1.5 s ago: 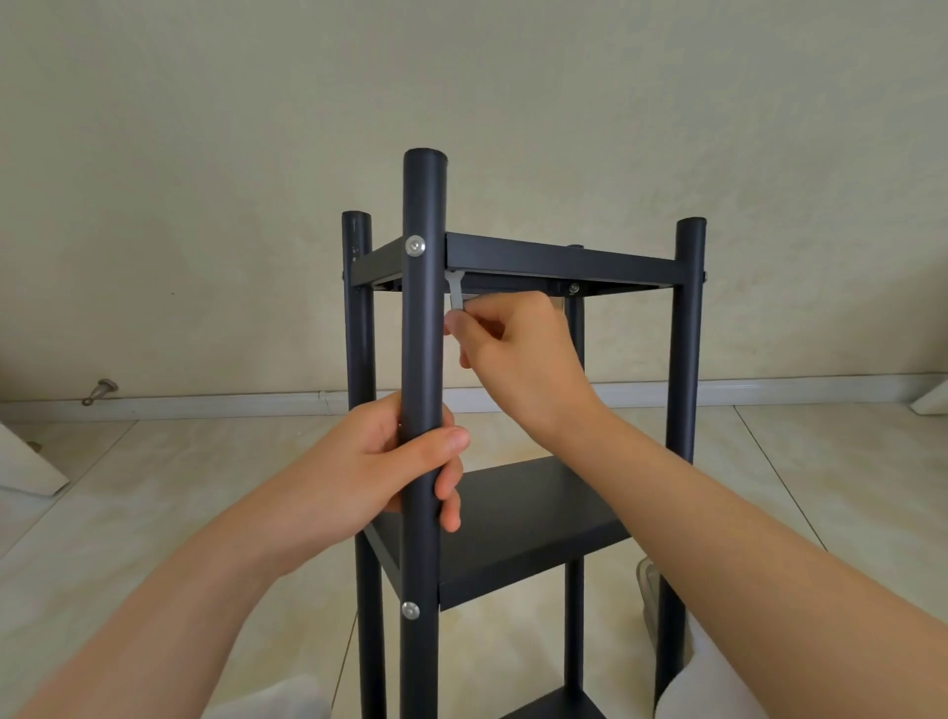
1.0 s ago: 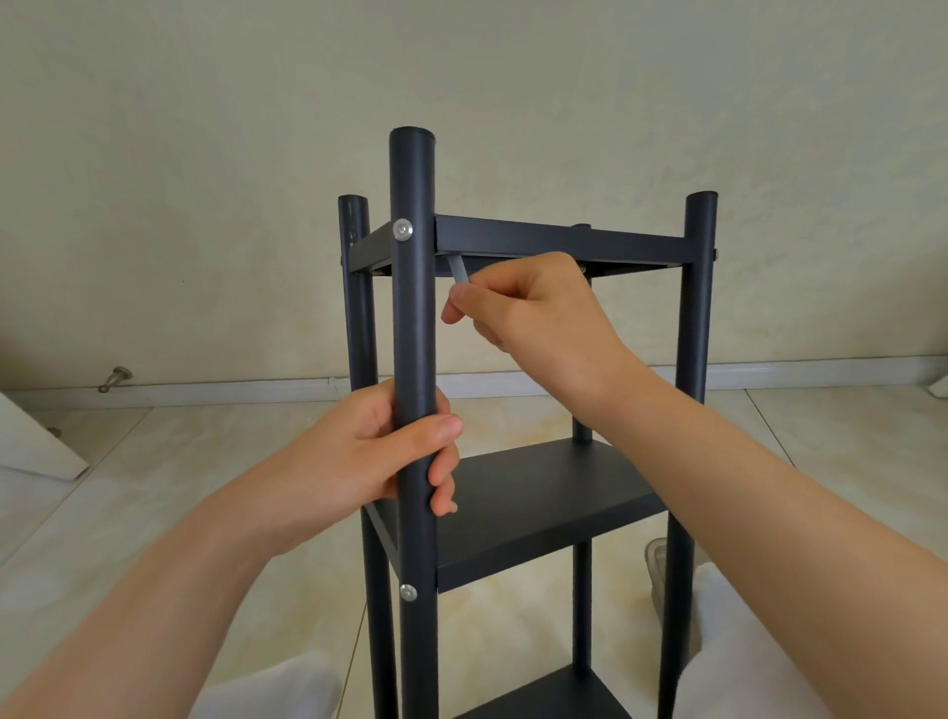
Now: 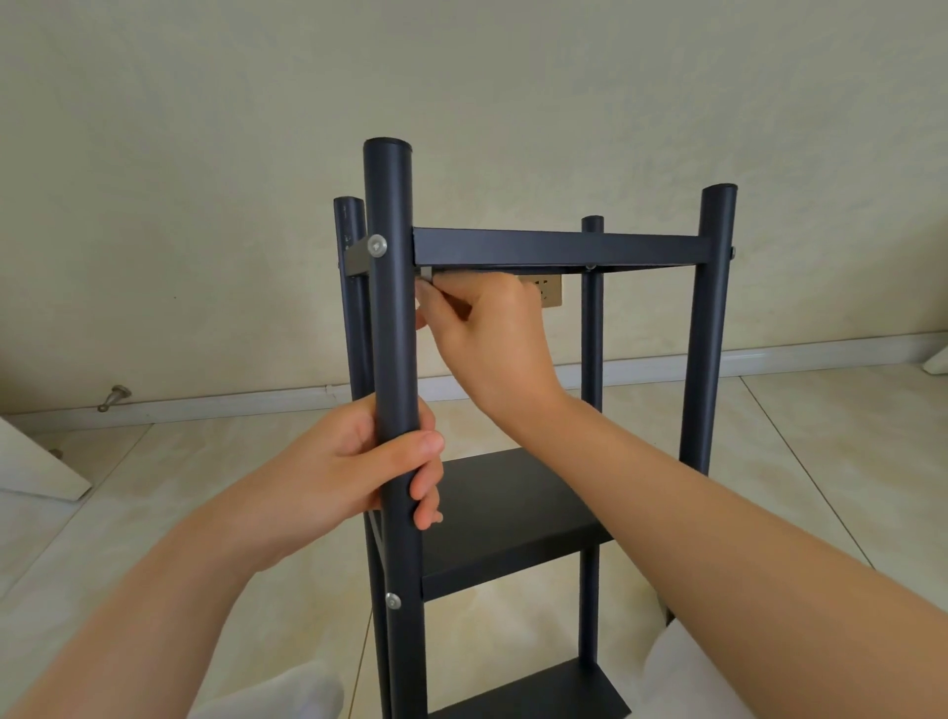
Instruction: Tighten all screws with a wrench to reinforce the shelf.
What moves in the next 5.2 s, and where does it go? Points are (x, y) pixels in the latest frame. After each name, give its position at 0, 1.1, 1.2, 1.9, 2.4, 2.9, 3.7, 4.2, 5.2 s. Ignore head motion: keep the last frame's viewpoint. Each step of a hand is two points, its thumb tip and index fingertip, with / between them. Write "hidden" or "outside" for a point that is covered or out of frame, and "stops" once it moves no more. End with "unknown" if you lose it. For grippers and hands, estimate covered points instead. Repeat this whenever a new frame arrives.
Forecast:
black three-tier metal shelf: (501, 510) (497, 506) (496, 508) (495, 513) (489, 492) (499, 488) (478, 471) (479, 458) (482, 471)
small silver wrench: (427, 276) (421, 286) (420, 287) (420, 292) (525, 334) (629, 303) (614, 288) (578, 288) (556, 295)
left hand: (440, 439)/(427, 454) (437, 424)/(421, 452) (437, 427)/(422, 455) (435, 428)/(414, 460) (402, 407)/(387, 435) (398, 405)/(382, 432) (334, 379)/(331, 383) (315, 376)/(309, 379) (382, 425)/(306, 370)
right hand: (430, 287)/(439, 334) (421, 299)/(414, 347) (418, 298)/(409, 340) (419, 303)/(420, 347) (532, 347)/(519, 374) (638, 313)/(621, 325) (602, 306)/(588, 313) (564, 309)/(551, 321) (553, 324)/(522, 328)

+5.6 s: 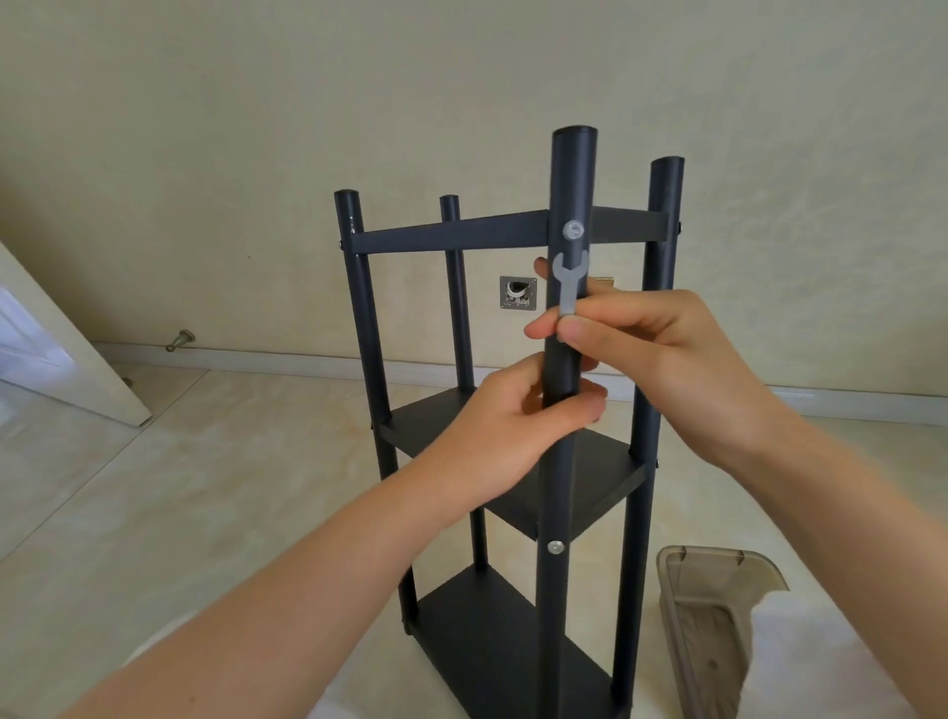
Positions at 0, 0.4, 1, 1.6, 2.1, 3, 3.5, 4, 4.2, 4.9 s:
black three-tier metal shelf: (518, 460) (521, 459) (595, 492) (597, 491) (594, 489) (597, 493) (584, 492) (577, 494) (579, 494) (589, 497)
small silver wrench: (567, 297) (556, 290) (580, 268) (581, 274) (578, 258) (556, 258) (545, 270) (558, 267) (555, 262) (551, 255)
left hand: (595, 391)/(602, 371) (576, 372)/(567, 407) (577, 377)/(564, 422) (562, 348)/(554, 409) (549, 346)/(544, 411) (557, 352)/(545, 415) (544, 354)/(531, 414) (539, 356)/(533, 417) (542, 354)/(533, 418) (557, 369)/(538, 424)
right hand: (565, 319)/(532, 324) (551, 319)/(522, 324) (576, 296)/(558, 326) (589, 300)/(588, 337) (580, 270)/(551, 294) (557, 262)/(558, 315) (554, 278)/(561, 323) (563, 275)/(570, 318) (559, 268)/(561, 310) (537, 266)/(560, 307)

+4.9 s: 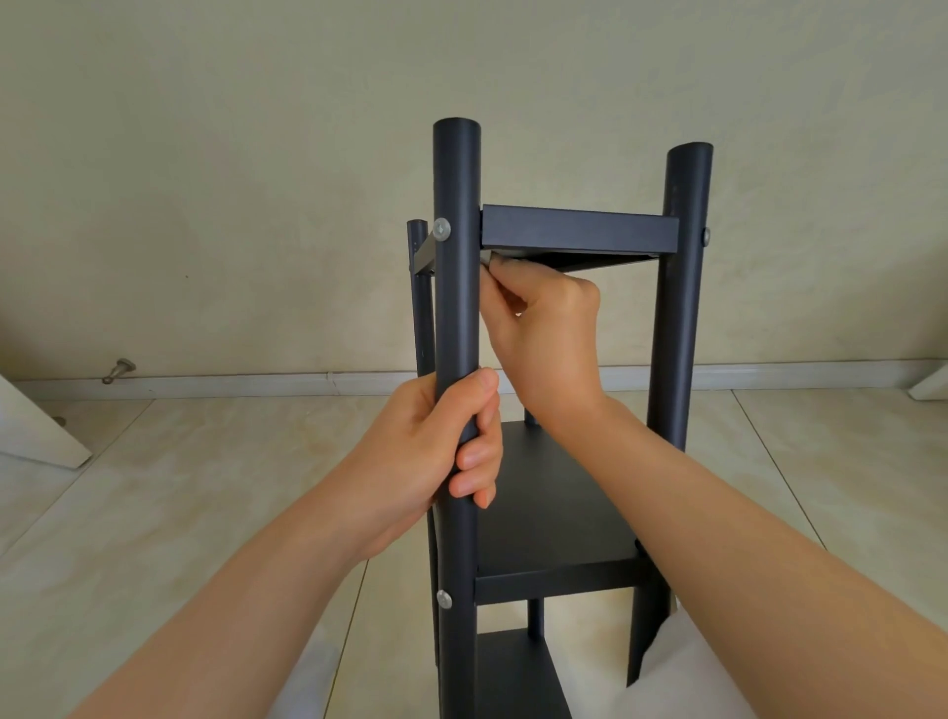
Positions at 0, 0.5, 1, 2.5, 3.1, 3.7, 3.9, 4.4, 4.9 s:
black three-tier metal shelf: (541, 501) (536, 499) (537, 496) (524, 492) (535, 487) (524, 481) (526, 485) (504, 475) (489, 468)
small silver wrench: (486, 259) (492, 267) (500, 264) (500, 311) (479, 286) (475, 276) (485, 270) (460, 367) (523, 445)
left hand: (499, 375)/(485, 433) (498, 371)/(486, 435) (499, 371)/(489, 436) (482, 358)/(471, 421) (528, 375)/(521, 408) (511, 508)/(462, 466) (527, 541)/(478, 520) (491, 543)/(485, 583) (479, 508)/(477, 547)
right hand: (474, 271)/(498, 311) (498, 273)/(515, 322) (500, 270)/(502, 321) (497, 327)/(485, 364) (481, 311)/(453, 337) (474, 305)/(445, 314) (479, 302)/(450, 311) (457, 391)/(434, 402) (521, 459)/(502, 479)

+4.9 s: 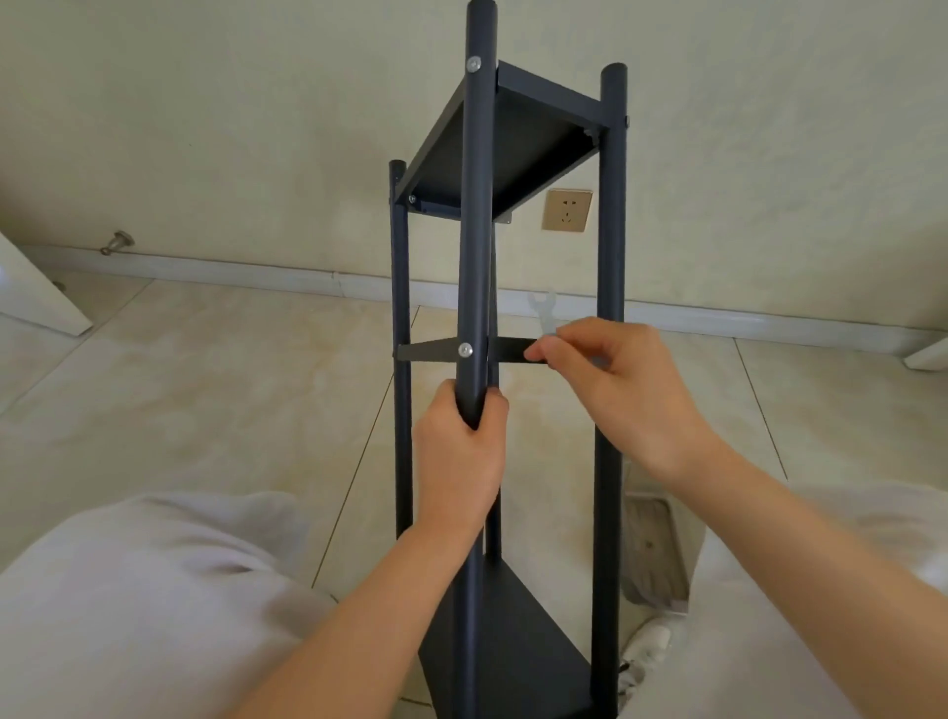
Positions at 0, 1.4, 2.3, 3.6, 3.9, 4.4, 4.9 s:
small silver wrench: (548, 325) (484, 388) (473, 378) (483, 383) (472, 377) (469, 382) (480, 387)
left hand: (493, 387)/(487, 420) (442, 379)/(468, 422) (438, 373)/(468, 423) (441, 376)/(467, 428) (442, 374)/(466, 429) (442, 378)/(466, 429) (433, 379)/(461, 429)
right hand: (545, 338)/(523, 354) (494, 394)/(471, 410) (469, 385)/(465, 408) (480, 393)/(477, 424) (473, 388)/(473, 417) (467, 393)/(467, 427) (484, 396)/(473, 426)

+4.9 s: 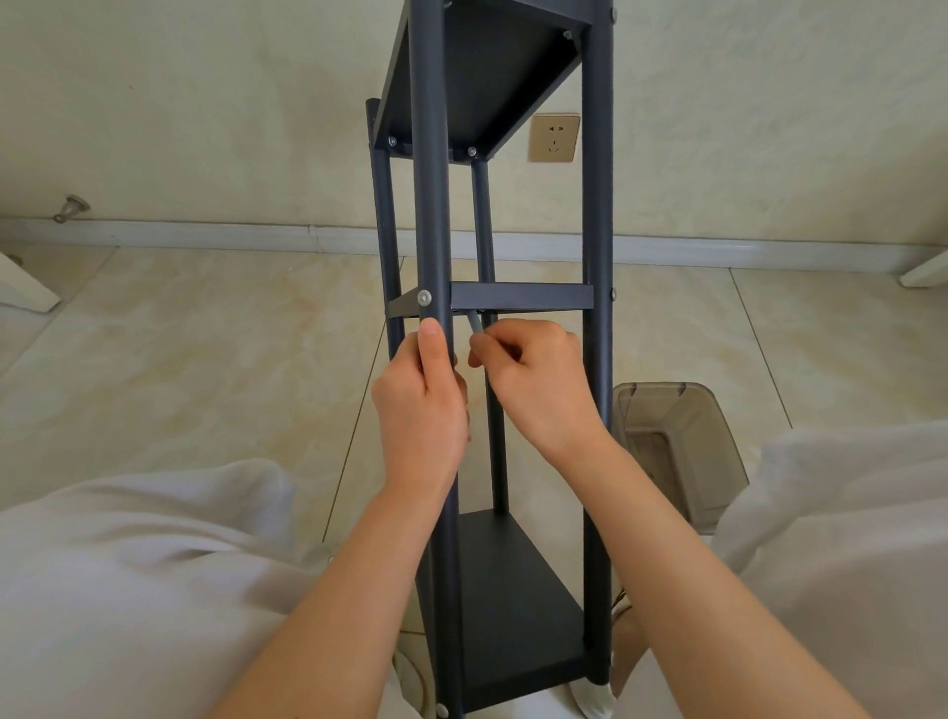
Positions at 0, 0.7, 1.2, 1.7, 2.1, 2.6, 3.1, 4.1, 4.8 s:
black three-tier metal shelf: (495, 298) (493, 297) (498, 298) (501, 300) (507, 302) (503, 298) (513, 306) (506, 291) (511, 286)
small silver wrench: (476, 325) (465, 322) (497, 333) (532, 346) (592, 233) (580, 184) (562, 183) (508, 149) (522, 169)
left hand: (425, 318)/(459, 370) (426, 314)/(457, 369) (429, 319)/(458, 374) (430, 321)/(454, 381) (454, 328)/(463, 380) (435, 332)/(424, 371) (422, 334)/(417, 368) (561, 345)/(547, 350) (518, 358)/(503, 355)
right hand: (480, 335)/(471, 367) (464, 328)/(467, 365) (460, 322)/(461, 349) (540, 362)/(543, 389) (591, 258)/(586, 275) (574, 212)/(559, 232) (550, 215)/(535, 217) (497, 178)/(481, 177) (517, 202)/(492, 204)

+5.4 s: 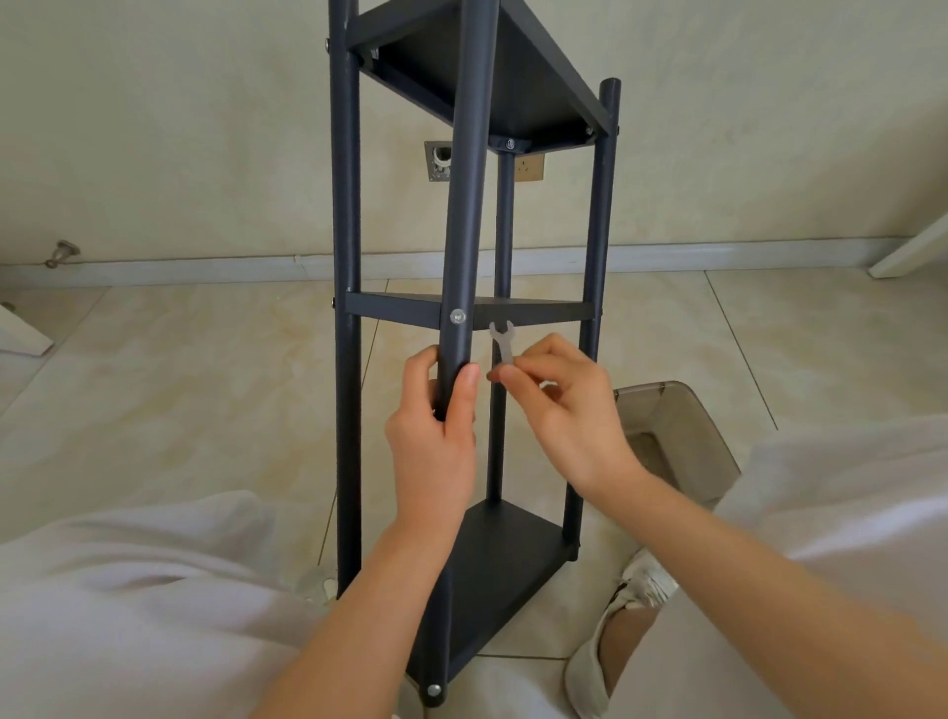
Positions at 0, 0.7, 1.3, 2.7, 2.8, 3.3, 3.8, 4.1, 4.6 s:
black three-tier metal shelf: (474, 311) (447, 321) (461, 334) stops
small silver wrench: (505, 351) (459, 374) (444, 371) hidden hidden (431, 367) (431, 358) hidden hidden
left hand: (475, 366)/(456, 349) (427, 363)/(428, 353) (421, 370)/(434, 368) (407, 375)/(426, 365) (407, 375)/(424, 365) (407, 377)/(423, 378) (409, 376)/(425, 372) (410, 377)/(431, 382) (407, 375)/(426, 364)
right hand: (502, 370)/(489, 378) (459, 384)/(439, 403) (447, 379)/(433, 404) (414, 359)/(409, 370) (415, 358)/(411, 373) (430, 378)/(430, 412) (430, 367)/(430, 400) (423, 366)/(419, 389) (427, 363)/(424, 385)

